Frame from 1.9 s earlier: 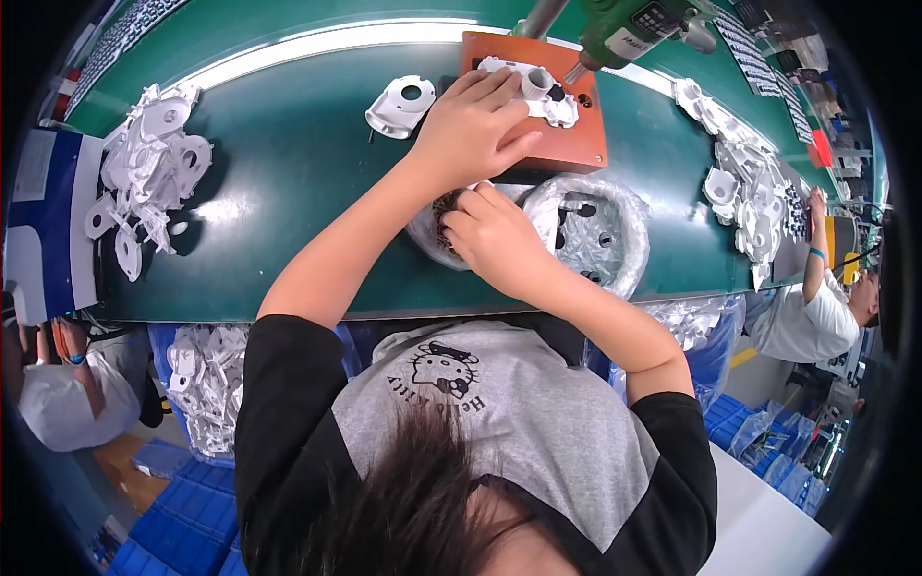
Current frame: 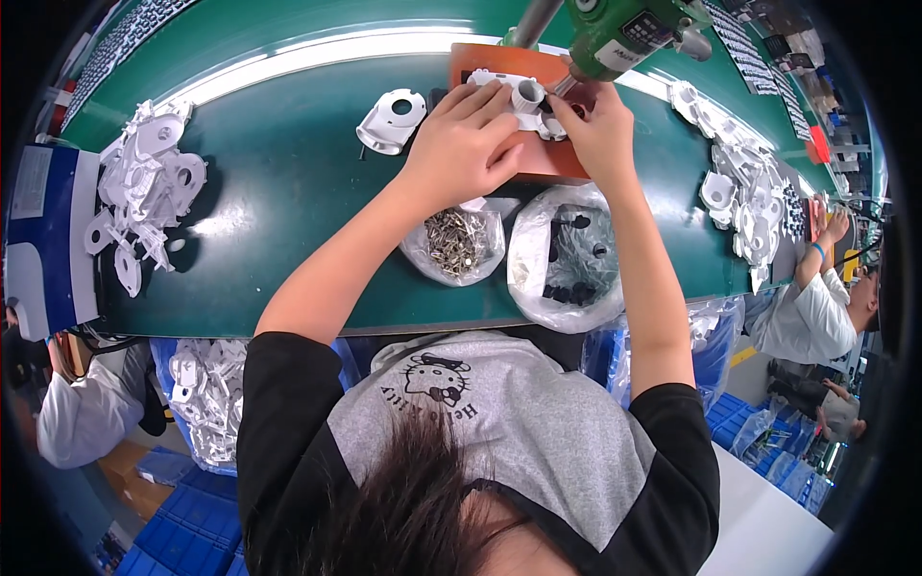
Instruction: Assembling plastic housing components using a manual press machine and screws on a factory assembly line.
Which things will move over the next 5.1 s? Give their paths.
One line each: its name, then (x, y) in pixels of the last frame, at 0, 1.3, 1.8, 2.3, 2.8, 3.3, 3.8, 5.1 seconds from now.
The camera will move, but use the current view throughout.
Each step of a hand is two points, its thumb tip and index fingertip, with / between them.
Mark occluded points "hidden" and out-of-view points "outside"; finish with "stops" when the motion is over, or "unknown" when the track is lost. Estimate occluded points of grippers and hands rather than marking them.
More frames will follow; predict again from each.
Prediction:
white plastic housing assembly: hidden (521, 104) (537, 104) (569, 114) (436, 45) outside outside outside
metal press lever with red knob: hidden hidden (727, 178) outside outside stops
white plastic housing half with tube: hidden hidden hidden hidden (717, 188) (713, 190) (710, 192) (591, 240)
flat white plastic housing half: hidden hidden hidden hidden hidden hidden (144, 167) (561, 227)
small black plastic cap: (547, 105) (547, 105) (547, 105) (502, 68) (465, 42) hidden hidden hidden

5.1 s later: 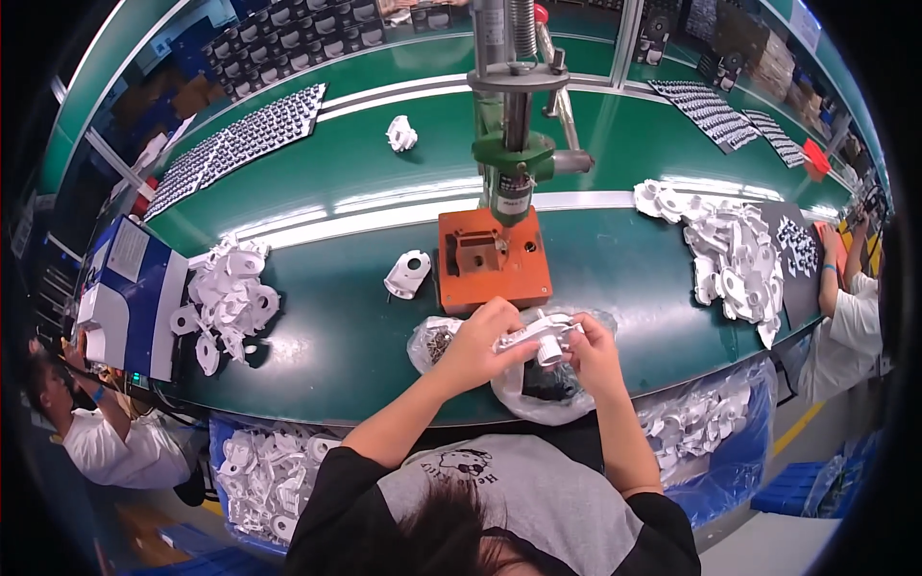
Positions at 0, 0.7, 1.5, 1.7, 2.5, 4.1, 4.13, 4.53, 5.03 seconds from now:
white plastic housing half with tube: (547, 340) (492, 277) (486, 245) (485, 245) (483, 247) (491, 249) stops
small black plastic cap: hidden hidden (568, 345) (563, 342) (510, 243) (501, 245) stops
left hand: (531, 348)/(519, 329) (484, 263)/(479, 255) (473, 253)/(460, 236) (497, 290)/(475, 255) (474, 272)/(468, 256) (470, 246)/(449, 214) stops
right hand: (563, 332)/(559, 321) (571, 355)/(577, 336) (562, 352)/(566, 332) (560, 349)/(565, 331) (512, 242)/(518, 232) (452, 353)/(446, 343) (453, 353)/(446, 342) (456, 351)/(448, 341) (473, 320)/(476, 317)

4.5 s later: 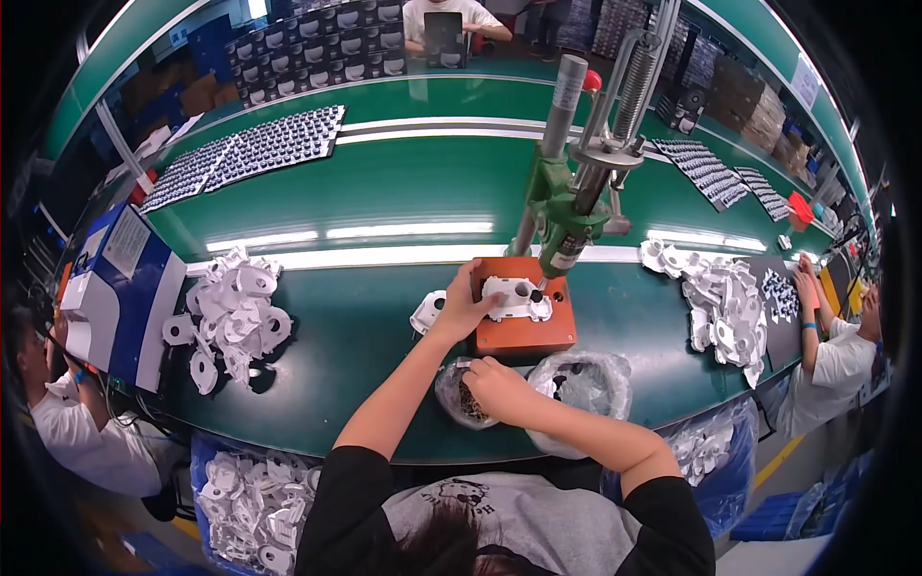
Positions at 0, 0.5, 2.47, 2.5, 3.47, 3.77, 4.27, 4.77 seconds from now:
metal press lever with red knob: (606, 151) (606, 151) (683, 202) (685, 204) (615, 182) (621, 167) stops
white plastic housing half with tube: (517, 298) (517, 297) (525, 298) (520, 299) (523, 302) (537, 302) (505, 342) (531, 356)
small black plastic cap: (536, 295) (536, 295) (536, 295) (536, 295) (536, 295) (540, 293) (494, 324) (510, 335)
left hand: (498, 294)/(475, 260) (503, 293)/(481, 259) (496, 297)/(486, 269) (496, 297)/(486, 270) (475, 290)/(450, 293) (477, 279)/(464, 280) (451, 343)/(442, 294) (477, 368)/(483, 322)
right hand: (480, 392)/(472, 382) (506, 364)/(508, 361) unknown

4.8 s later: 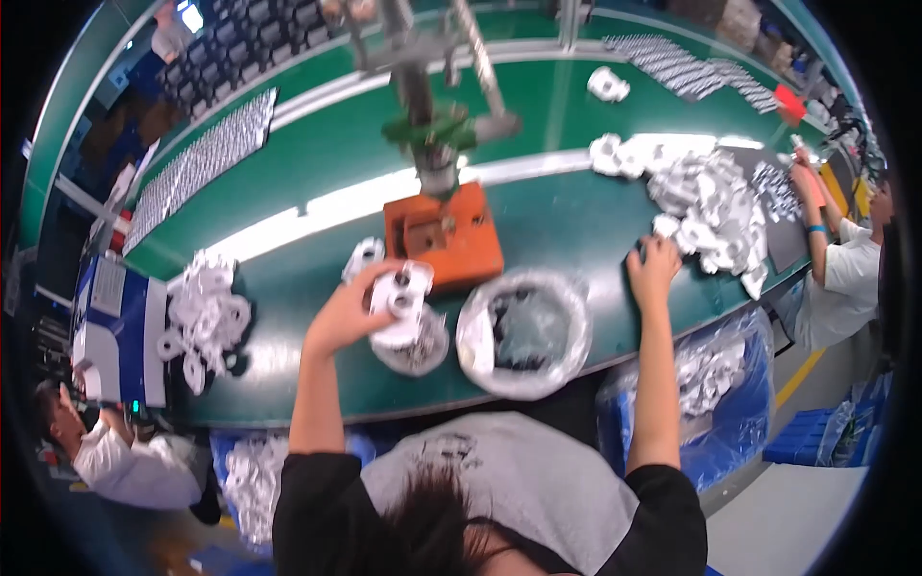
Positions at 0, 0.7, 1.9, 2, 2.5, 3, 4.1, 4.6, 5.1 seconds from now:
white plastic housing half with tube: (399, 300) (322, 210) (369, 124) stops
white plastic housing half with tube: (667, 228) (654, 241) (617, 239) (611, 246) (600, 266) (497, 323) (425, 242) (433, 229) (434, 234)
flat white plastic housing half: hidden hidden (192, 313) (198, 309) (364, 307) (480, 308) hidden hidden hidden
left hand: (396, 317)/(397, 268) (323, 208)/(307, 205) (188, 313)/(189, 312) (197, 320)/(189, 309) (335, 297)/(374, 280) (471, 319)/(487, 291) (404, 263)/(404, 247) (416, 253)/(414, 243) (417, 256)/(416, 247)
right hand: (633, 254)/(644, 239) (640, 253)/(645, 245) (617, 260)/(633, 249) (610, 262)/(629, 241) (586, 295)/(607, 249) (494, 360)/(515, 297) (510, 331)/(510, 313) (486, 322)/(484, 311) (515, 298)/(511, 286)

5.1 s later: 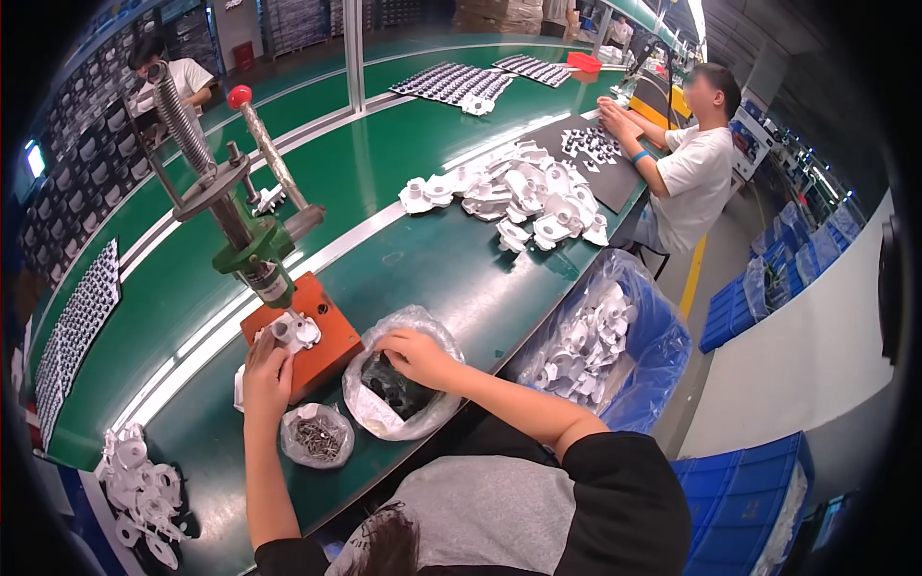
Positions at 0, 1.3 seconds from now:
small black plastic cap: (380, 353) (307, 322)
left hand: (287, 359)/(283, 351) (326, 373)/(298, 351)
right hand: (387, 356)/(378, 348) (315, 332)/(313, 326)

